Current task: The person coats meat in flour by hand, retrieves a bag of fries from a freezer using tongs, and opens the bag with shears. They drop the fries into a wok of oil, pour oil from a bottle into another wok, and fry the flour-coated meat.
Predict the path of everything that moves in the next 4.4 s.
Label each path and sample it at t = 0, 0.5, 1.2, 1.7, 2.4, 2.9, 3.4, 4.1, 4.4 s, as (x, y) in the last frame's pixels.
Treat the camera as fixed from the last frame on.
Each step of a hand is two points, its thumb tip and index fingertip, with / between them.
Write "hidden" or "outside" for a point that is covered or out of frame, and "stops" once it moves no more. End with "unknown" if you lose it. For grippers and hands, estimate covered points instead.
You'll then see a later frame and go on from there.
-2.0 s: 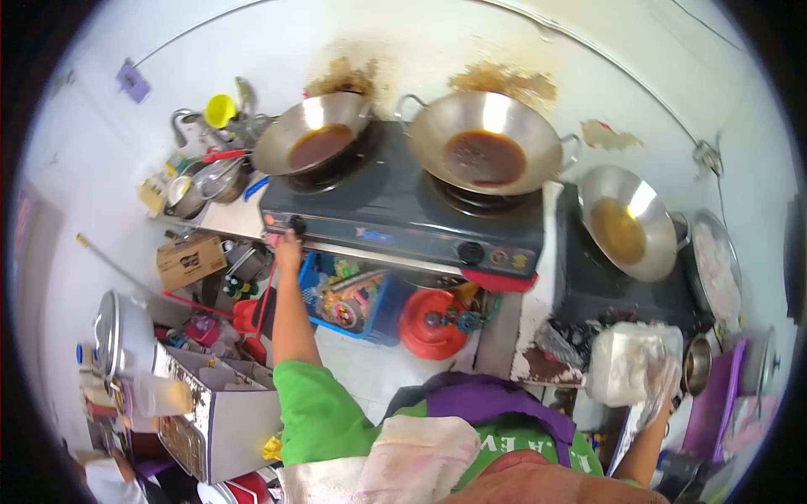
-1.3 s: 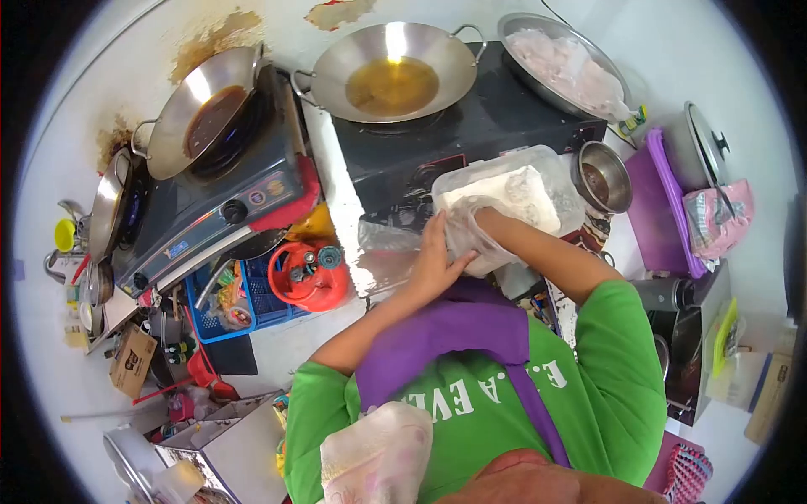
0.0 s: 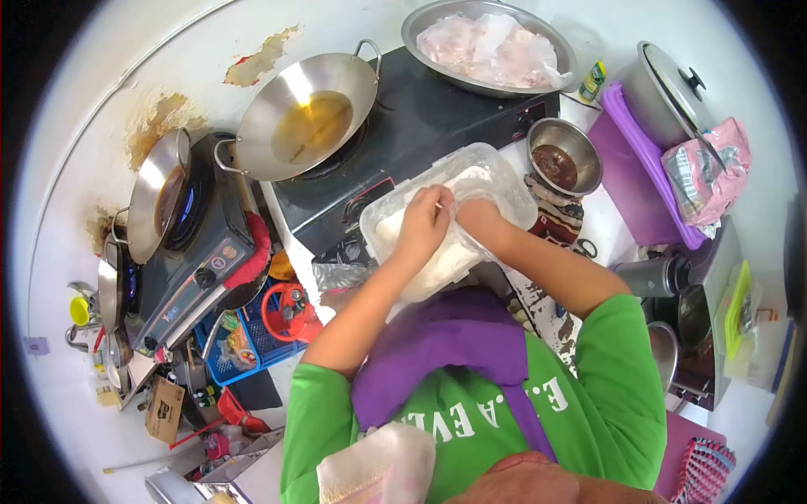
metal tongs with red handle: hidden hidden (624, 390) (624, 390) (624, 390) (624, 390) (624, 390) (633, 416) (507, 494)
clear floury plastic bag: (472, 195) (453, 219) (464, 231) (461, 237) stops
left hand: (443, 212)/(450, 201) (431, 227)/(442, 208) (436, 271)/(436, 233) (398, 378)/(407, 365) (456, 463)/(455, 455) outside outside (622, 441)/(631, 427) (516, 501)/(521, 496)
right hand: (458, 214)/(453, 209) (438, 233)/(426, 223) (524, 280)/(515, 251) (452, 435)/(451, 434) (428, 498)/(428, 496) outside outside outside outside

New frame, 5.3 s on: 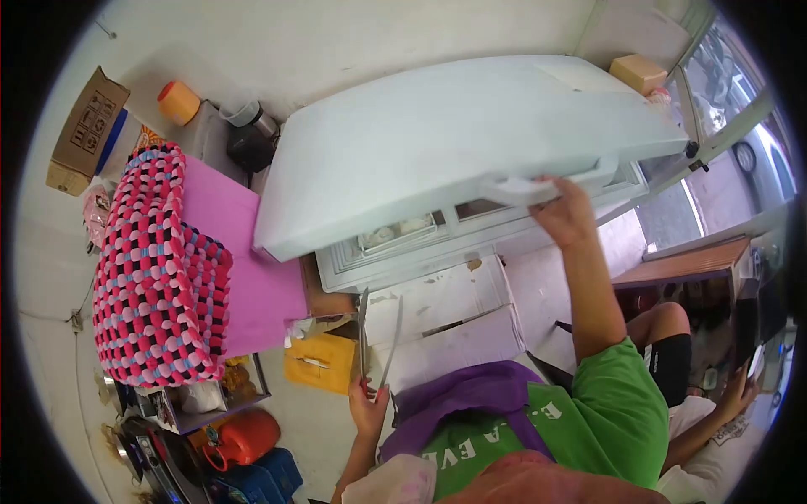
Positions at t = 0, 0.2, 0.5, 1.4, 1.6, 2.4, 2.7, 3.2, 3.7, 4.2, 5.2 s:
metal tongs with red handle: (377, 346) (368, 296) (376, 224) (364, 215) (361, 216) (362, 221) (362, 222) (354, 230) (347, 235) stops
white chest freezer lid: (467, 139) (429, 110) (402, 50) (414, 41) (316, 110) stops
sliding glass freezer panel: (504, 205) (504, 205) (504, 205) (504, 205) (504, 205) (525, 143) (537, 137) stops
translucent bag of orange pastries: hidden hidden hidden hidden hidden (458, 190) (458, 190) (463, 205) stops
left hand: (387, 389)/(361, 373) (373, 339)/(351, 321) (383, 259)/(362, 246) (385, 248)/(361, 238) (383, 249)/(359, 240) (383, 250)/(359, 241) (383, 252)/(359, 244) (381, 255)/(356, 248) stops
right hand: (553, 180)/(544, 168) (561, 107)/(550, 91) outside (451, 21)/(468, 3) (443, 84)/(450, 66) (484, 173)/(469, 153) (481, 170)/(475, 161) (465, 203)/(465, 203) (468, 199)/(470, 196) (465, 195)/(467, 191) (467, 199)/(465, 199)

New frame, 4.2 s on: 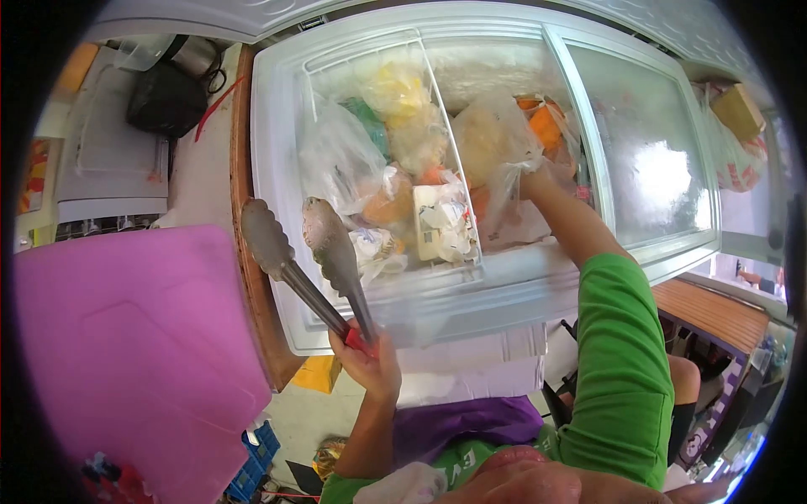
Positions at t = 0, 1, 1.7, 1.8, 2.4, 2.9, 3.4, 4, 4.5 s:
right hand: (515, 185)/(516, 178) (518, 195)/(514, 192) (522, 186)/(522, 174) (522, 182)/(522, 175) (522, 184)/(524, 175) (508, 196)/(505, 183) (509, 187)/(511, 180) (501, 186)/(495, 183) (513, 176)/(504, 176)

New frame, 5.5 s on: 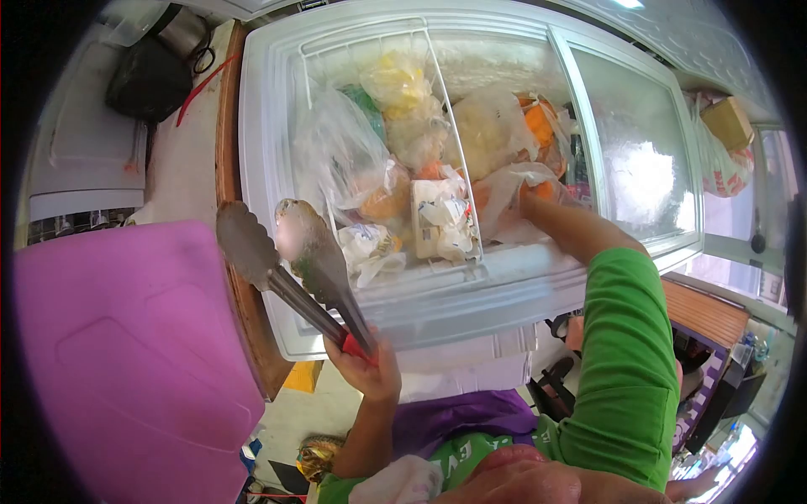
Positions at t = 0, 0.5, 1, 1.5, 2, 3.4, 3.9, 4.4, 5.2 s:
metal tongs with red handle: (305, 280) (307, 281) (310, 275) (314, 271) (328, 262) (528, 232) (467, 291) (493, 345) (486, 385)
sliding glass freezer panel: (634, 145) (634, 145) (634, 145) (634, 145) (634, 145) (634, 145) (634, 145) (607, 139) (641, 157)
orange half-moon pastry: hidden hidden hidden hidden (523, 221) (517, 202) (467, 188) (448, 219) (414, 230)
translucent bag of orange pastries: (514, 202) (509, 201) (507, 204) (505, 202) (504, 204) (524, 219) (543, 213) stops
left hand: (383, 339)/(330, 319) (380, 339)/(331, 319) (379, 335)/(335, 318) (378, 337)/(333, 320) (388, 333)/(336, 313) (495, 280)/(493, 252) (434, 368)/(417, 332) (480, 429)/(471, 404) (485, 459)/(480, 438)
right hand: (493, 203)/(487, 197) (497, 192)/(490, 186) (499, 200)/(493, 192) (511, 199)/(501, 189) (527, 214)/(519, 208) (583, 225)/(579, 215) (668, 216)/(673, 204) (684, 218)/(693, 216) (697, 167)/(715, 158)

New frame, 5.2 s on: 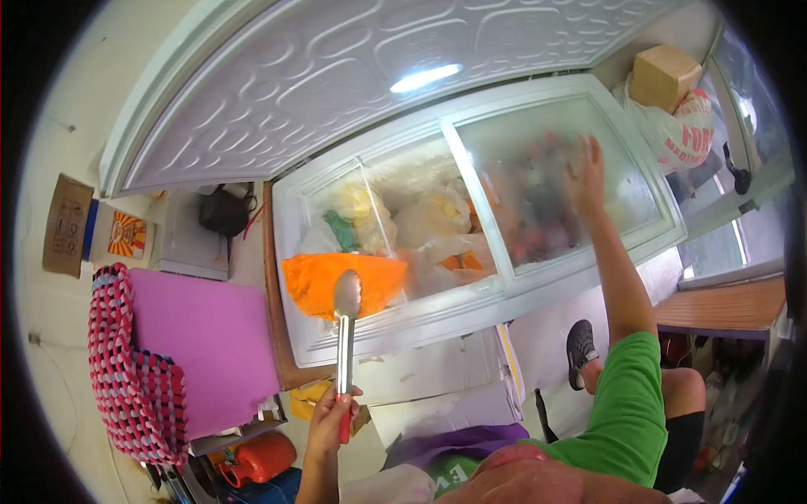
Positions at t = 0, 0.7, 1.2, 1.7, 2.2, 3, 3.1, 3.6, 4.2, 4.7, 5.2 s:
metal tongs with red handle: (345, 346) (293, 451) (280, 503) outside outside outside outside outside outside outside outside
white chest freezer lid: (353, 76) (400, 49) (452, 165) (416, 212) (416, 212) hidden hidden hidden hidden hidden hidden
sliding glass freezer panel: (555, 180) (397, 254) (397, 254) hidden hidden hidden hidden hidden hidden hidden hidden
orange half-moon pastry: (343, 283) (269, 369) (281, 426) (265, 452) outside outside outside outside outside outside outside
left hand: (347, 397)/(354, 389) (308, 493)/(311, 477) outside outside outside outside outside outside outside outside outside
right hand: (572, 160)/(585, 136) (242, 43)/outside (497, 333)/(497, 306) (455, 398)/(443, 385) (333, 491)/(324, 483) (236, 487)/(235, 485) (217, 503)/(215, 502) outside outside outside outside

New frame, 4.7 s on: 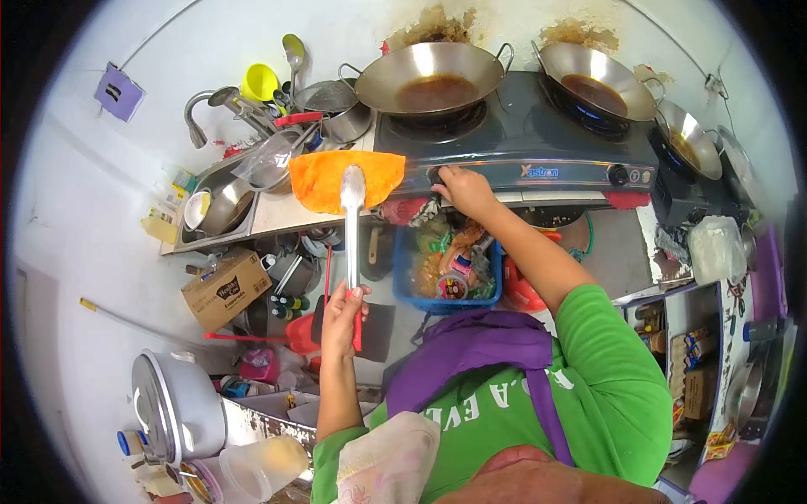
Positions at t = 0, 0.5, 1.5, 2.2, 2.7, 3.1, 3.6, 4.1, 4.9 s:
metal tongs with red handle: (353, 249) (336, 114) (366, 89) (365, 90) (376, 93) (384, 97) (424, 84) (420, 55) (437, 47)
orange half-moon pastry: (347, 180) (366, 50) (442, 92) (440, 90) (437, 91) (442, 85) stops
left hand: (358, 289)/(361, 278) (322, 172)/(307, 155) (385, 98)/(382, 97) (383, 100)/(379, 98) (371, 105)/(370, 103) (377, 104)/(374, 101) (410, 94)/(406, 91) (412, 68)/(407, 63) (419, 70)/(403, 66)
right hand: (437, 190)/(444, 177) (485, 251)/(480, 228) (557, 299)/(562, 281) (551, 302)/(553, 285) (553, 308)/(556, 292) (555, 309)/(556, 291) (560, 310)/(561, 293) (555, 322)/(556, 305) (550, 333)/(554, 318)

